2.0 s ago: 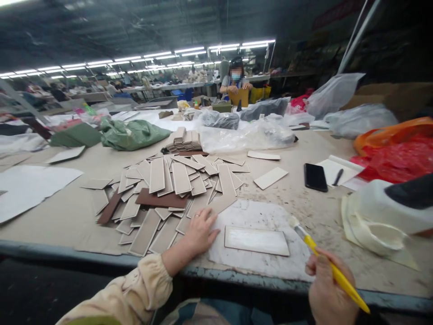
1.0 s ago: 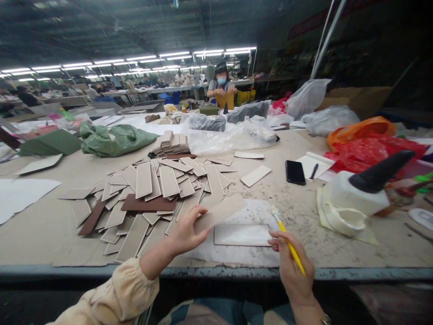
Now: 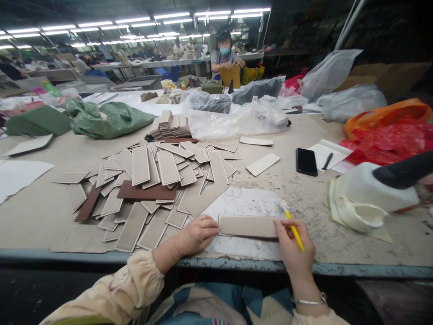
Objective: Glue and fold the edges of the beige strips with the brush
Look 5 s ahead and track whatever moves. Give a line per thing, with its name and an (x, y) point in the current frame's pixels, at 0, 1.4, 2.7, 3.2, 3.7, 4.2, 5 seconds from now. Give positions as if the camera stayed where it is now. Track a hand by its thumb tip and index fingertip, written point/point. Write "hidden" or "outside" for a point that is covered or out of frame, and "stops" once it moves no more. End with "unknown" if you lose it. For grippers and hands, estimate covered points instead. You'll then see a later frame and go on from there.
yellow-handled glue brush: (292, 226) (285, 225) (234, 233) (265, 227) (300, 230) (289, 224) (291, 184)
cream backing panel: (246, 227) (247, 225) (257, 226) (249, 227) (259, 230) (257, 242) (259, 194)
beige strip: (248, 227) (247, 226) (251, 225) (241, 225) (249, 226) (248, 238) (255, 208)
left hand: (216, 234)/(223, 233) (217, 235)/(221, 236) (218, 234)/(223, 236) (218, 234)/(222, 237) (229, 229)/(231, 218) (255, 237)/(252, 221) (266, 178)/(280, 187)
right hand: (278, 222)/(284, 222) (274, 220)/(277, 221) (228, 243)/(229, 232) (252, 236)/(257, 226) (291, 234)/(293, 226) (280, 231)/(282, 219) (280, 185)/(282, 181)

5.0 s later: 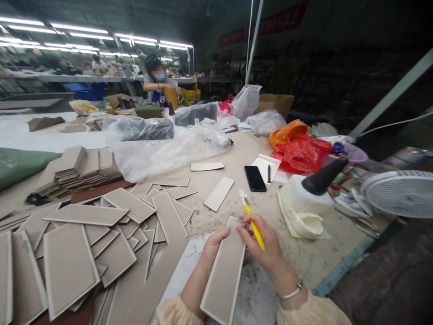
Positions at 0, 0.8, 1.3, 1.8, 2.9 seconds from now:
left hand: (228, 223)/(243, 226) (224, 223)/(238, 226) (226, 224)/(238, 226) (230, 226)/(240, 229) (229, 229)/(230, 234)
right hand: (243, 227)/(244, 222) (241, 225)/(243, 224) (240, 228)/(243, 225) (242, 229)/(247, 228) (244, 229)/(249, 231)

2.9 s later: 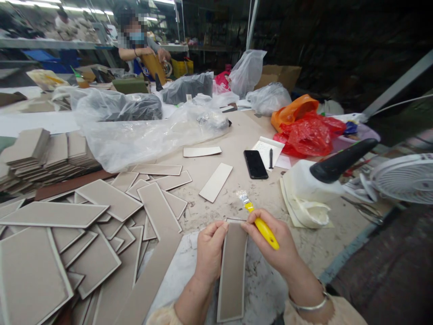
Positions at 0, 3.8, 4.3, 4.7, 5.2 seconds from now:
yellow-handled glue brush: (259, 222) hidden hidden hidden (333, 320)
cream backing panel: (233, 269) hidden hidden hidden (38, 239)
beige strip: (233, 269) hidden hidden hidden (38, 239)

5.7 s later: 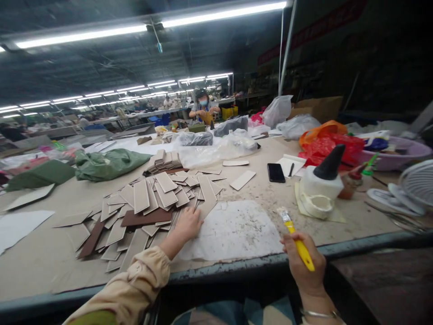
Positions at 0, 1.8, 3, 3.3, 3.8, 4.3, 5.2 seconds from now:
yellow-handled glue brush: (296, 239) (358, 212) (359, 218) (276, 232) (250, 233) (275, 222) (300, 222)
beige strip: (202, 210) (241, 238) (244, 237) (245, 238) (244, 237) (246, 238) (217, 219)
left hand: (203, 222)/(201, 216) (217, 244)/(226, 245) (218, 244)/(223, 245) (218, 245)/(223, 246) (218, 244)/(221, 247) (223, 245)/(222, 235) (241, 187)/(234, 182)
right hand: (286, 237)/(290, 238) (351, 202)/(345, 209) (362, 215)/(354, 220) (274, 226)/(274, 229) (247, 230)/(247, 233) (284, 218)/(279, 221) (308, 219)/(301, 221)

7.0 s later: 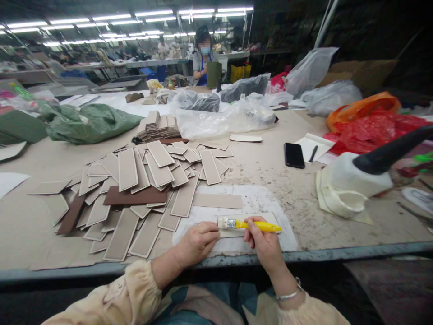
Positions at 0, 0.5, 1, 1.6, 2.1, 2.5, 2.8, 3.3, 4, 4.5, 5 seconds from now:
yellow-handled glue brush: (249, 225) (261, 226) (301, 228) (255, 231) (273, 232) (301, 232) (312, 235) (338, 243) (319, 235) (324, 233) (297, 221)
beige strip: (217, 201) (217, 201) (217, 201) (217, 201) (217, 201) (217, 201) (217, 201) (220, 201) (251, 209) (261, 221) (248, 223)
cream backing panel: (246, 225) (248, 226) (251, 226) (247, 227) (250, 226) (254, 228) (255, 228) (253, 234) stops
left hand: (216, 239)/(223, 239) (217, 238)/(223, 238) (216, 238)/(223, 237) (216, 239)/(222, 239) (217, 238)/(223, 239) (216, 239)/(223, 238) (217, 238)/(224, 238) (211, 214)/(217, 204) (227, 211)/(232, 212) (214, 218)/(223, 217) (215, 233)/(224, 233)
right hand: (249, 221)/(246, 223) (262, 220)/(259, 225) (298, 221)/(293, 229) (253, 226)/(249, 230) (270, 227)/(266, 231) (298, 227)/(293, 231) (305, 229)/(298, 231) (335, 235)/(324, 233) (310, 236)/(298, 231) (303, 229)/(306, 233) (281, 220)/(285, 224)

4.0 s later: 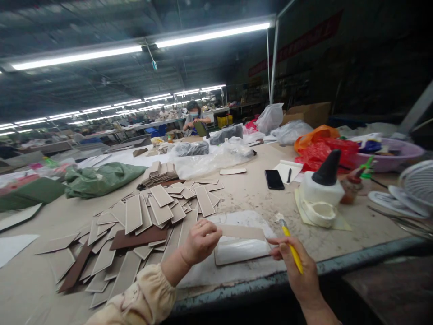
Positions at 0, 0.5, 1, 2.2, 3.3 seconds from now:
yellow-handled glue brush: (290, 242) (298, 242) (279, 236) (274, 236) (274, 236)
beige strip: (240, 232) (253, 243) (242, 248) stops
left hand: (217, 235)/(221, 236) (208, 245)/(215, 242) (212, 263)/(220, 262) (214, 264)/(217, 265) (214, 263)/(216, 266)
right hand: (282, 244)/(276, 243) (282, 241)/(288, 245) (266, 238)/(272, 242) (263, 238)/(267, 242) (265, 240)/(266, 243)

